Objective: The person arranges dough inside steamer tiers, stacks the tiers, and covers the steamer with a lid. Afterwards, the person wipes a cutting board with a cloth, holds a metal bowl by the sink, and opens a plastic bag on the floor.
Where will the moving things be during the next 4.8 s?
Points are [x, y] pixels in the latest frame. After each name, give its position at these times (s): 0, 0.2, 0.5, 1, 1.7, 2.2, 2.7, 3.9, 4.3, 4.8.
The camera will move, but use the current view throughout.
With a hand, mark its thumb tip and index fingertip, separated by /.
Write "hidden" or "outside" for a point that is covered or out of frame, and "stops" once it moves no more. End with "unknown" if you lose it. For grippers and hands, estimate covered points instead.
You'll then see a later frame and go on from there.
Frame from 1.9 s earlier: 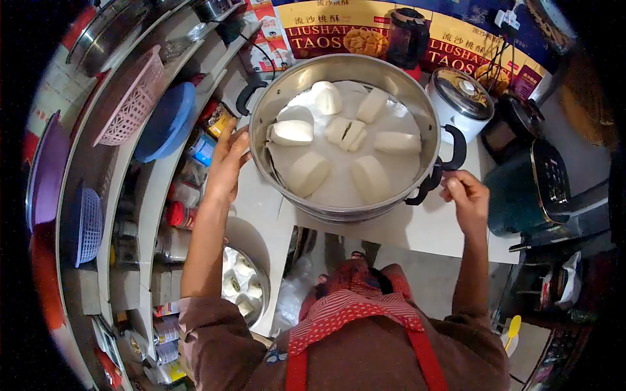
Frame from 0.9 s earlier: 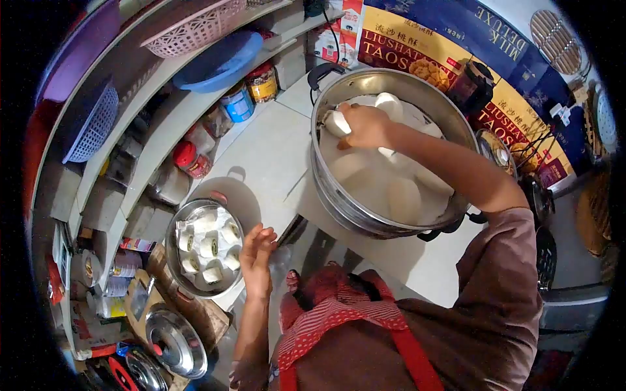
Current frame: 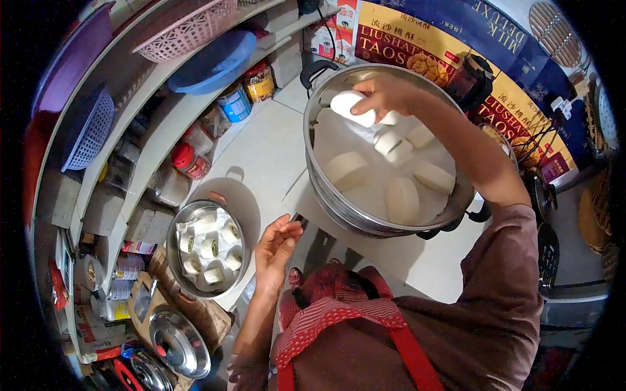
plain white dough bun: [353, 108] [348, 118] [341, 123] stops
steel steamer tier with red handles: [206, 248] [206, 248] [206, 248] [206, 248] [206, 248] [206, 248] [206, 248] [206, 248] [225, 194] [223, 196]
left hand: [292, 239]/[289, 218] [295, 239]/[290, 218] [295, 243]/[289, 221] [292, 243]/[288, 222] [279, 245]/[279, 227] [266, 247]/[266, 229] [227, 259]/[227, 247] [191, 218]/[188, 212] [195, 234]/[186, 234] [197, 241]/[194, 241]
right hand: [355, 111]/[351, 104] [350, 127]/[348, 116] [346, 137]/[339, 112] [350, 138]/[343, 113] [350, 137]/[343, 113] [355, 110]/[357, 90] [407, 167]/[400, 162] [308, 212]/[307, 204] [294, 196]/[293, 191] [271, 179]/[276, 172]

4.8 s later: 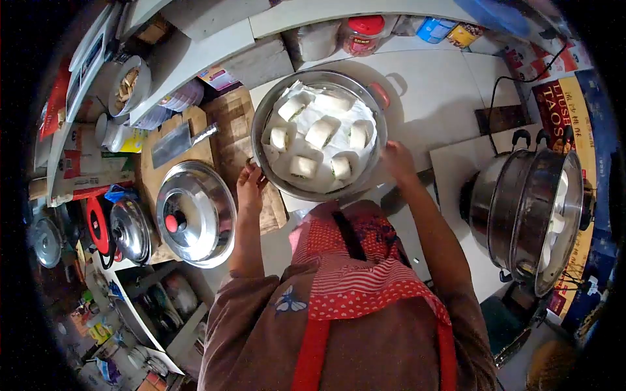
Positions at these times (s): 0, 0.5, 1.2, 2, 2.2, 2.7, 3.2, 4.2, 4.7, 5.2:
steel steamer tier with red handles: [318, 136] [319, 140] [451, 304] [456, 390] [473, 360] [476, 345] [475, 323] [477, 315] [471, 314] [474, 282]
left hand: [260, 170]/[257, 169] [252, 175]/[250, 170] [191, 246]/[192, 207] [411, 343]/[425, 324] [443, 281]/[454, 266] [448, 260]/[460, 242] [457, 211]/[460, 192] [490, 212]/[501, 198] [435, 237]/[452, 210] [415, 245]/[419, 214]
right hand: [379, 151]/[385, 144] [392, 156]/[392, 156] [491, 281]/[485, 262] [488, 371]/[487, 362] [490, 355]/[489, 345] [484, 349]/[485, 339] [473, 343]/[477, 333] [489, 344]/[485, 334] [487, 348]/[492, 335] [463, 324]/[469, 307]

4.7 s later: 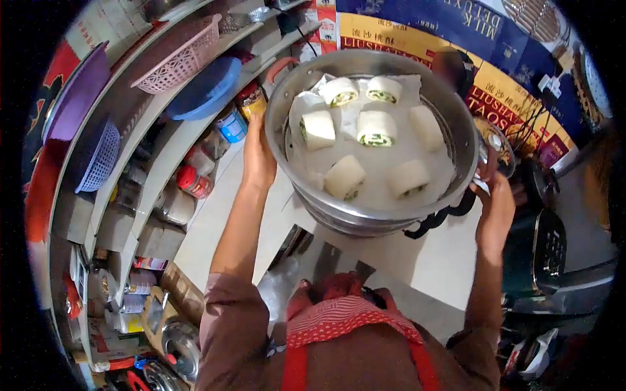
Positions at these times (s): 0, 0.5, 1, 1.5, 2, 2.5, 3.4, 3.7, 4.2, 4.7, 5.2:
left hand: [254, 113]/[273, 102] [276, 146]/[285, 140] [288, 167]/[295, 155] [279, 176]/[284, 163] [306, 224]/[306, 214] [319, 255]/[320, 245] [312, 266]/[311, 254] [312, 265]/[312, 255] [313, 266]/[312, 257] [311, 271]/[309, 260] [309, 276]/[308, 265]
right hand: [499, 182]/[487, 168] [459, 209]/[451, 194] [471, 189]/[460, 183] [483, 183]/[479, 173] [486, 117]/[476, 106] [417, 125]/[391, 120] [411, 126]/[396, 126] [411, 109]/[396, 106] [412, 119]/[396, 119] [412, 94]/[403, 90] [404, 108]/[409, 106]

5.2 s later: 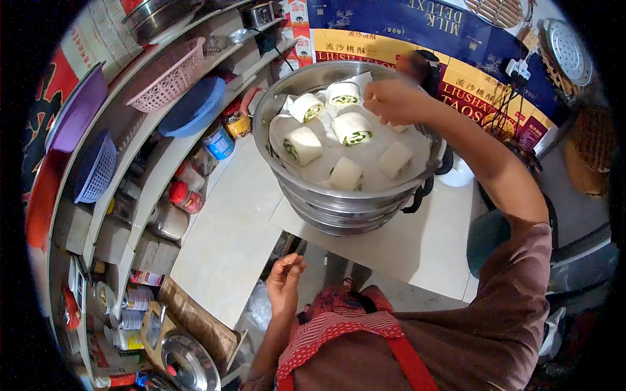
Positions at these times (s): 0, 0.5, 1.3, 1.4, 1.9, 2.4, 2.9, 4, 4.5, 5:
scallion dough roll: [352, 129] [352, 129] [347, 128] [346, 127] [352, 92] [350, 123] [347, 128] hidden hidden [350, 122]
steel lid with red knob: [189, 363] [189, 363] [189, 363] [189, 363] [189, 363] [189, 363] [189, 363] [189, 363] [186, 364] [178, 351]
left hand: [297, 267]/[295, 257] [289, 273]/[287, 265] [283, 270]/[282, 260] [281, 268]/[281, 259] [281, 267]/[281, 257] [285, 269]/[285, 259] [284, 271]/[284, 263] [210, 342]/[208, 337] [169, 366]/[160, 361] [157, 367]/[148, 362]
right hand: [366, 104]/[372, 103] [352, 120]/[363, 111] [333, 124]/[339, 120] [334, 124]/[337, 118] [353, 72]/[346, 76] [339, 110]/[338, 113] [334, 113]/[345, 112] [350, 136]/[348, 111] [242, 296]/[227, 278] [283, 290]/[274, 274]

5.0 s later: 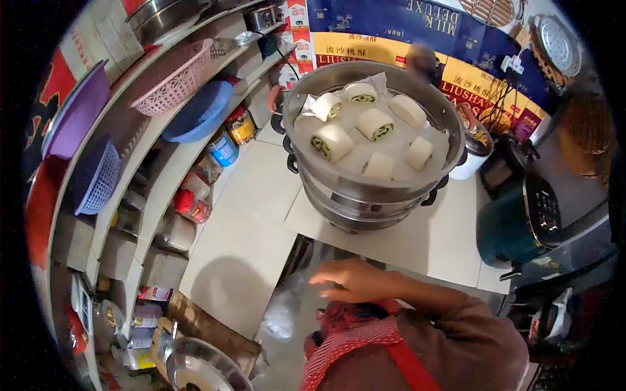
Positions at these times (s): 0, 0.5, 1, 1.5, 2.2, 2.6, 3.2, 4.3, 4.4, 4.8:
steel lid with red knob: [205, 371] [234, 181] [363, 109] [373, 118] [381, 120] [384, 124] stops
left hand: outside/[177, 387] [177, 143]/[158, 95] [385, 54]/[377, 36] [395, 66]/[385, 48] [395, 67]/[384, 37] [363, 208]/[336, 183] [313, 345]/[322, 330] outside outside outside
right hand: [330, 294]/[318, 279] [412, 251]/[402, 240] [444, 241]/[436, 229] [442, 239]/[436, 229] [439, 237]/[431, 229] [425, 225]/[413, 224] [337, 339]/[340, 338] outside outside [202, 387]/[197, 384]

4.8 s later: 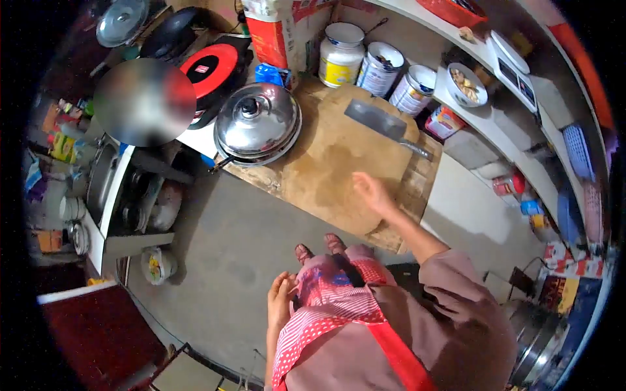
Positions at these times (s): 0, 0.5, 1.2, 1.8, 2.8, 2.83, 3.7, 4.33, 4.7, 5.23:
blue cloth: hidden [123, 139] [123, 139] [123, 139] [112, 209] [110, 216] [175, 239] [384, 135] [282, 196] [383, 166]
left hand: [285, 281]/[287, 274] [265, 256]/[265, 249] [206, 262]/[207, 256] [148, 277]/[151, 274] [108, 220]/[115, 220] [108, 219]/[115, 218] [173, 249]/[175, 236] [237, 237]/[237, 220] [255, 229]/[255, 216] [256, 235]/[258, 224]
right hand: [356, 189]/[356, 178] [330, 216]/[328, 214] [214, 244]/[207, 235] [135, 208]/[131, 199] [112, 206]/[116, 209] [111, 217]/[115, 218] [173, 241]/[174, 229] [375, 139]/[394, 127] [285, 210]/[278, 201] [380, 180]/[382, 170]

